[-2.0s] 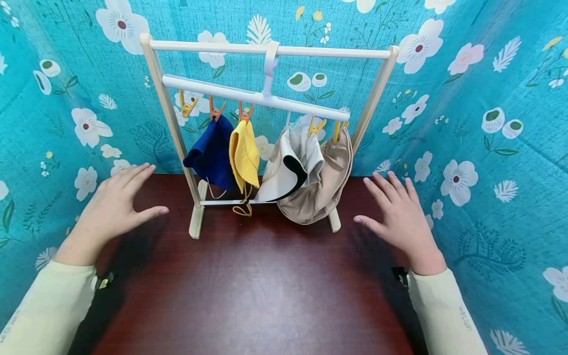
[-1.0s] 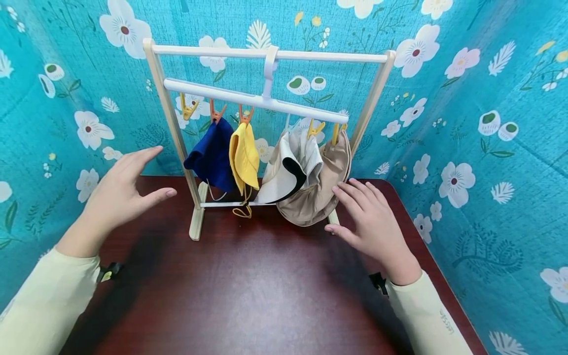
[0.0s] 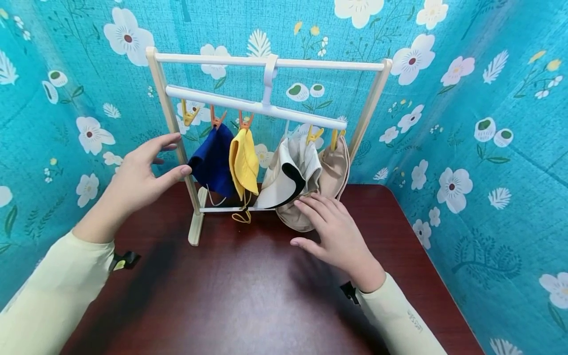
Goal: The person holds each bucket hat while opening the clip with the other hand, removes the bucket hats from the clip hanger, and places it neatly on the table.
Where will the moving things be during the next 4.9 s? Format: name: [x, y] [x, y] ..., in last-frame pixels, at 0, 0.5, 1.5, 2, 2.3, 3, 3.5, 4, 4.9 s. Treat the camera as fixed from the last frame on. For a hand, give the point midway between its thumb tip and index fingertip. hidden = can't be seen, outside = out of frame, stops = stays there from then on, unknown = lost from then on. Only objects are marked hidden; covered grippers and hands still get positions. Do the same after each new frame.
left hand: [190, 150] [199, 140] [214, 115] [222, 115] stops
right hand: [298, 223] [280, 223] [256, 218] [242, 220] [236, 219] [228, 208] [215, 200] [208, 184] [211, 162]

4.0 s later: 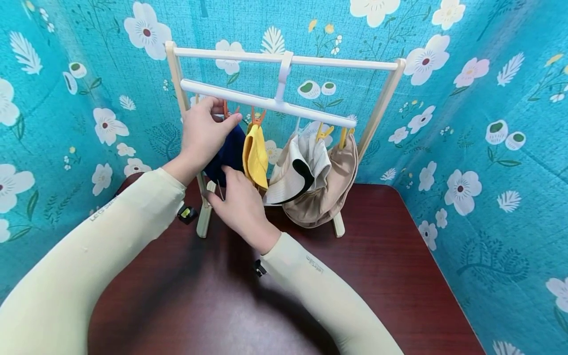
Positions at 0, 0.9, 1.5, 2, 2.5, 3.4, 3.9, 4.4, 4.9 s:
blue bucket hat: [228, 155] [230, 150] [231, 154] [237, 153] [240, 154] [238, 157] [239, 158] [240, 160] [241, 163]
right hand: [219, 178] [223, 157] [236, 166] [237, 174] [242, 172] [246, 174] [248, 177] [250, 179] [252, 182]

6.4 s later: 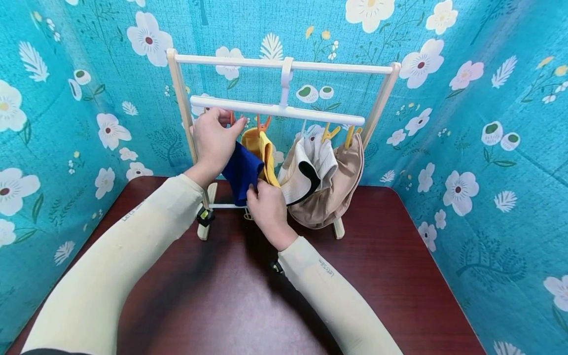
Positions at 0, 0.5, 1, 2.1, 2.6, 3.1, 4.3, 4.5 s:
blue bucket hat: [241, 171] [242, 172] [243, 174] [239, 178] [239, 174] [234, 173] [227, 187] [226, 188]
left hand: [244, 117] [245, 117] [245, 118] [241, 113] [237, 115] [230, 123] [210, 170] [207, 176]
right hand: [258, 190] [261, 192] [263, 194] [262, 197] [261, 194] [259, 192] [259, 207] [257, 207]

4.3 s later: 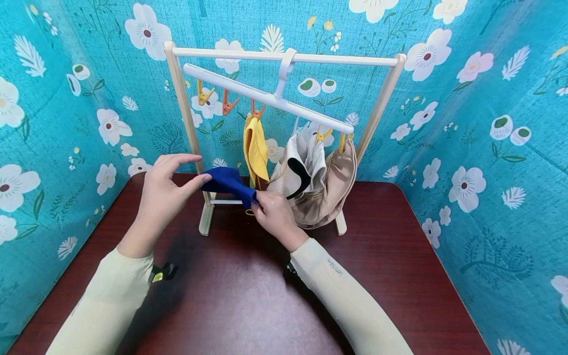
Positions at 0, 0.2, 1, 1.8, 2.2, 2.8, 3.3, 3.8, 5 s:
blue bucket hat: [227, 183] [226, 184] [219, 211] [217, 220] [217, 223] [218, 228] [220, 232] [221, 234] [221, 240]
left hand: [210, 166] [207, 172] [202, 186] [209, 192] [211, 192] [213, 193] stops
right hand: [260, 204] [258, 203] [244, 211] [242, 221] [240, 225] [242, 232] [247, 240] [252, 246] [252, 252]

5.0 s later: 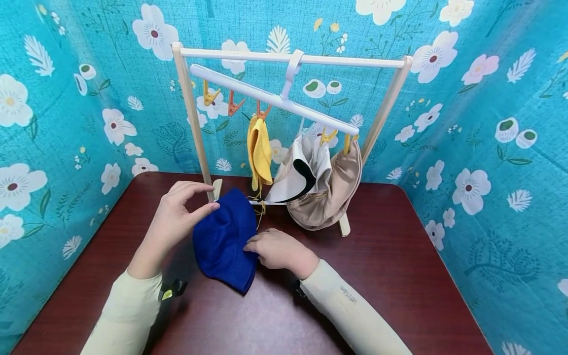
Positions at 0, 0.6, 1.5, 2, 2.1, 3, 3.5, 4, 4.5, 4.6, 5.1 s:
blue bucket hat: [225, 241] [240, 244] stops
left hand: [219, 197] [220, 197] [222, 198] [223, 199] [224, 199] [233, 163] [241, 138] [248, 120] [261, 109] [264, 108] [272, 106]
right hand: [257, 253] [255, 245] [256, 232] [265, 218] [266, 215] [270, 211] stops

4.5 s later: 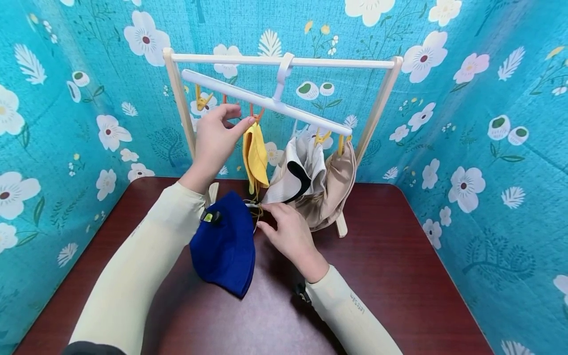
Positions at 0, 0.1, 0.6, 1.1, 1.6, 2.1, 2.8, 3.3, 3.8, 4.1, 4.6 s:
yellow bucket hat: [256, 156] [256, 156] [256, 156] [256, 156] [256, 156] [256, 156] [256, 156] [260, 162] [260, 166] stops
left hand: [253, 112] [256, 111] [264, 109] [267, 107] [266, 108] [265, 110] [268, 110] [269, 110] [269, 107] [268, 108] [268, 112]
right hand: [264, 215] [264, 215] [265, 214] [266, 215] [266, 214] [269, 194] [265, 173] [269, 176] [274, 178] stops

